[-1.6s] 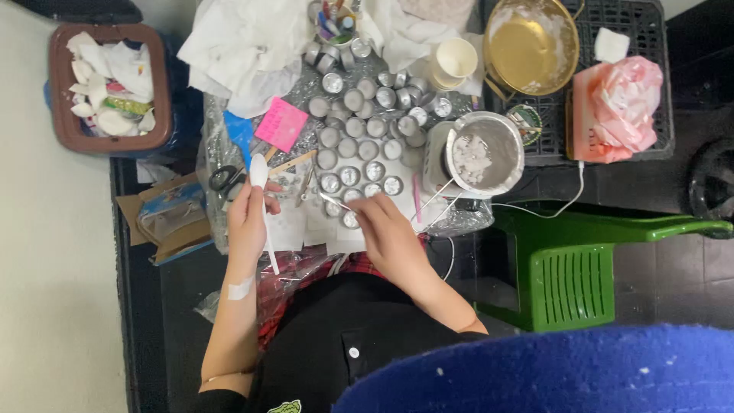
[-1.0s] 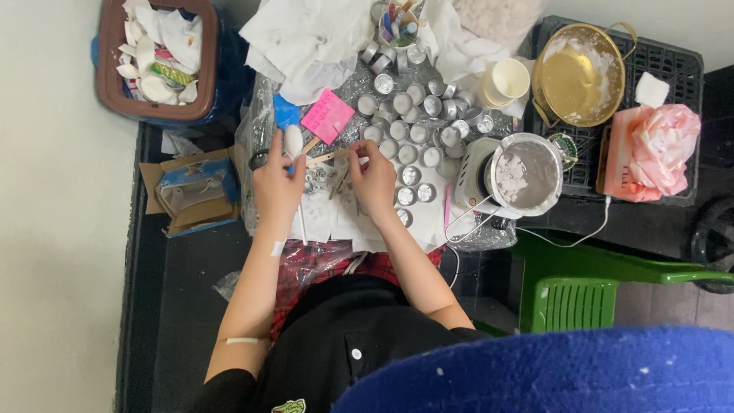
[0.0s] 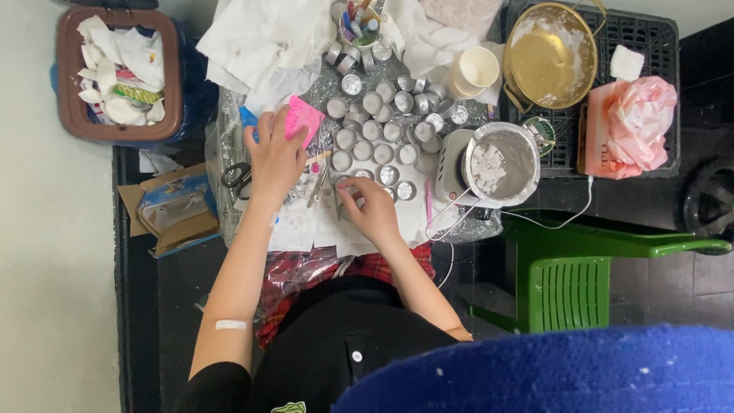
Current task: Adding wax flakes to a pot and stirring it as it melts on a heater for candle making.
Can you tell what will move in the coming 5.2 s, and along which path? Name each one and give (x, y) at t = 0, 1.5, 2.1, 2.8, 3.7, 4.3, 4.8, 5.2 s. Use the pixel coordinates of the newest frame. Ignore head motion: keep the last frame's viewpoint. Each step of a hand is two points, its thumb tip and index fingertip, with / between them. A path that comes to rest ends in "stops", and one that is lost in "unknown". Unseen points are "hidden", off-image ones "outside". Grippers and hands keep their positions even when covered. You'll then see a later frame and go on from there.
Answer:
blue silicone spatula: (249, 124) (249, 124) (258, 160) (227, 158) (279, 174) (370, 200) (414, 202) (416, 192)
left hand: (300, 150)/(304, 131) (271, 165)/(262, 157) (264, 166)/(250, 158) (233, 149)/(221, 139) (271, 187)/(275, 173) (360, 215)/(357, 202) (403, 215)/(405, 199) (413, 203)/(410, 189)
right hand: (342, 192)/(342, 184) (363, 176)/(355, 156) (344, 200)/(341, 180) (341, 195)/(341, 177) (329, 164)/(326, 137) (386, 196)/(407, 155) (448, 189)/(453, 174) (521, 167)/(522, 158)

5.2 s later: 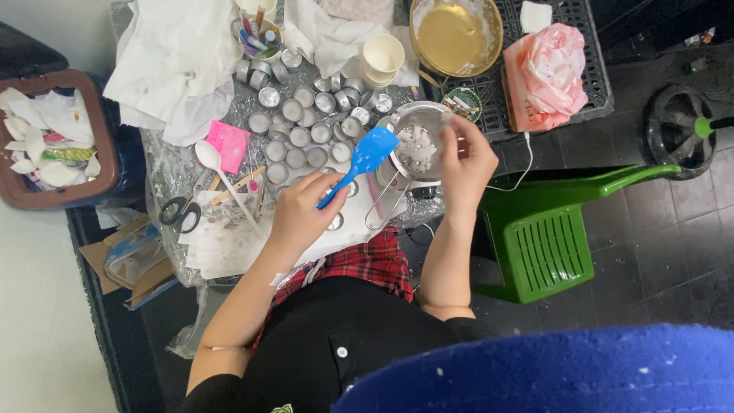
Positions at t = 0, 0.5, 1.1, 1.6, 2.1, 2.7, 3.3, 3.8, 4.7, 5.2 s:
blue silicone spatula: (347, 178) (368, 161) (394, 176) (393, 163) (391, 161) (389, 162) (396, 164) (399, 156) (413, 152) (416, 153)
left hand: (348, 190)/(342, 177) (362, 174)/(372, 171) (397, 182)/(395, 175) (393, 170)/(394, 167) (392, 169)/(393, 165) (388, 166)/(397, 167) (399, 170)/(400, 169) (396, 167)/(397, 153) (401, 170)/(403, 160) (404, 171)/(405, 162)
right hand: (446, 128)/(445, 119) (436, 141)/(430, 122) (436, 140)/(440, 127) (451, 136)/(454, 118) (437, 140)/(434, 138) (411, 159)/(420, 144) (436, 144)/(439, 139) (439, 146)/(438, 137) (426, 146)/(449, 121) (428, 144)/(448, 123)

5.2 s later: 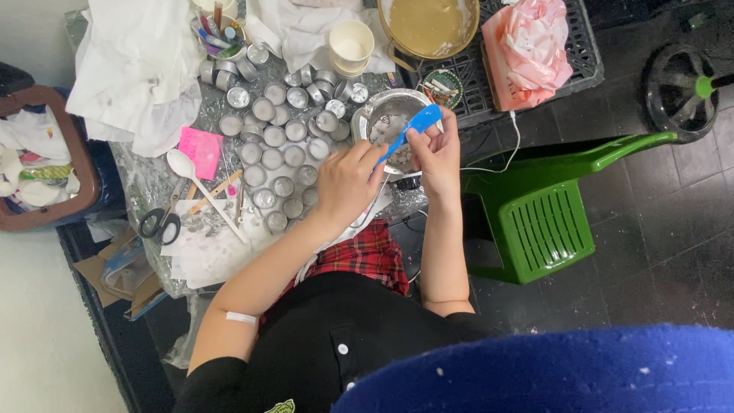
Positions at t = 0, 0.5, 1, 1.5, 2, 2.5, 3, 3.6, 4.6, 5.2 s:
blue silicone spatula: (397, 142) (391, 155) (378, 150) (368, 151) (367, 159) (387, 171) (452, 149) (473, 135) (448, 152) (441, 163)
left hand: (385, 162)/(385, 153) (384, 168)/(385, 157) (370, 165)/(372, 155) (361, 164)/(363, 153) (370, 166)/(370, 156) (386, 161)/(375, 128) (382, 208)/(387, 189) (367, 210)/(360, 175) (364, 204)/(362, 170) (363, 204)/(361, 169)
right hand: (410, 131)/(428, 108) (431, 120)/(446, 103) (431, 120)/(430, 109) (422, 123)/(420, 110) (435, 137)/(425, 137) (396, 166)/(390, 153) (430, 139)/(436, 136) (495, 132)/(489, 120) (459, 146)/(460, 148) (454, 153)/(452, 158)

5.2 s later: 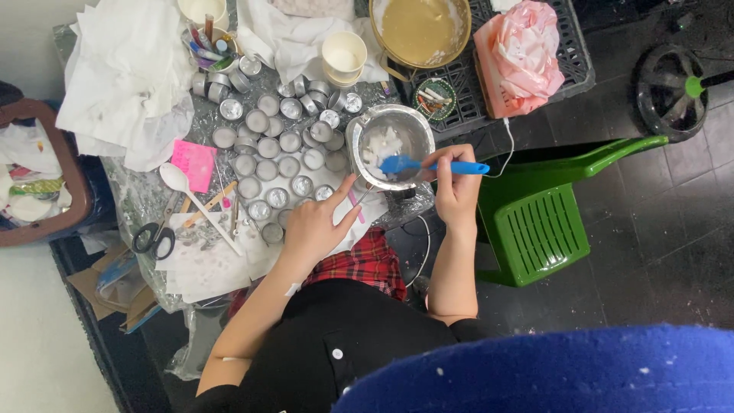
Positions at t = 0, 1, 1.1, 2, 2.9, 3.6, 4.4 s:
blue silicone spatula: (434, 166) (437, 172) (441, 173) (445, 172) (450, 167) (436, 160) (440, 156)
right hand: (446, 156)/(445, 161) (439, 168)/(443, 160) (451, 161)/(452, 158) (465, 164)/(459, 168) (465, 162)/(471, 153) (455, 157)/(455, 154) (444, 153)/(446, 153)

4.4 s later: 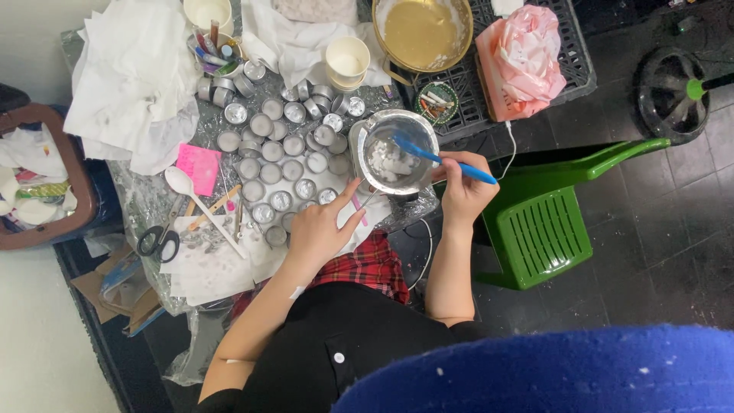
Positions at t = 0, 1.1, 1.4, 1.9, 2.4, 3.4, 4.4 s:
blue silicone spatula: (443, 159) (434, 150) (417, 158) (426, 154) (452, 159) (445, 152) (429, 117)
right hand: (447, 156)/(449, 156) (454, 144)/(442, 147) (432, 157)/(424, 158) (444, 147)/(431, 151) (471, 149)/(457, 156) (463, 150)/(453, 153) (436, 106)/(437, 101)

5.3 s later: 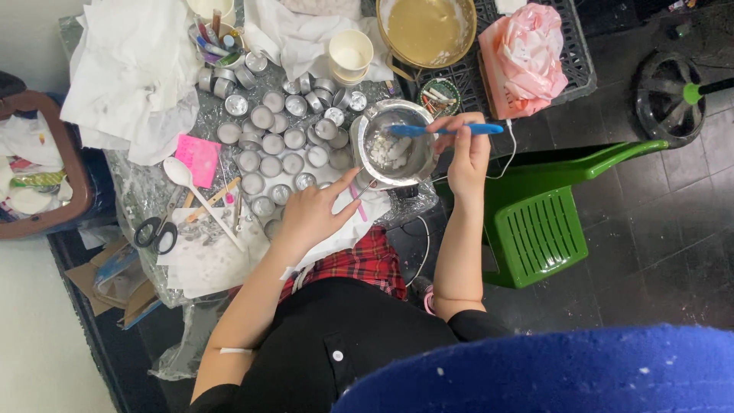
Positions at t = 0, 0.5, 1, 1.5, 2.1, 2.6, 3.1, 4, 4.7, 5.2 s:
blue silicone spatula: (445, 130) (440, 124) (425, 133) (450, 135) (431, 161) (435, 139) (440, 165) (433, 166) (448, 157) (443, 155)
right hand: (462, 124)/(450, 126) (464, 126)/(450, 124) (416, 140)/(419, 136) (463, 100)/(456, 118) (454, 137)/(440, 154) (462, 123)/(450, 134) (446, 172)/(449, 167) (453, 168)/(446, 170) (466, 155)/(462, 155) (464, 154)/(454, 155)

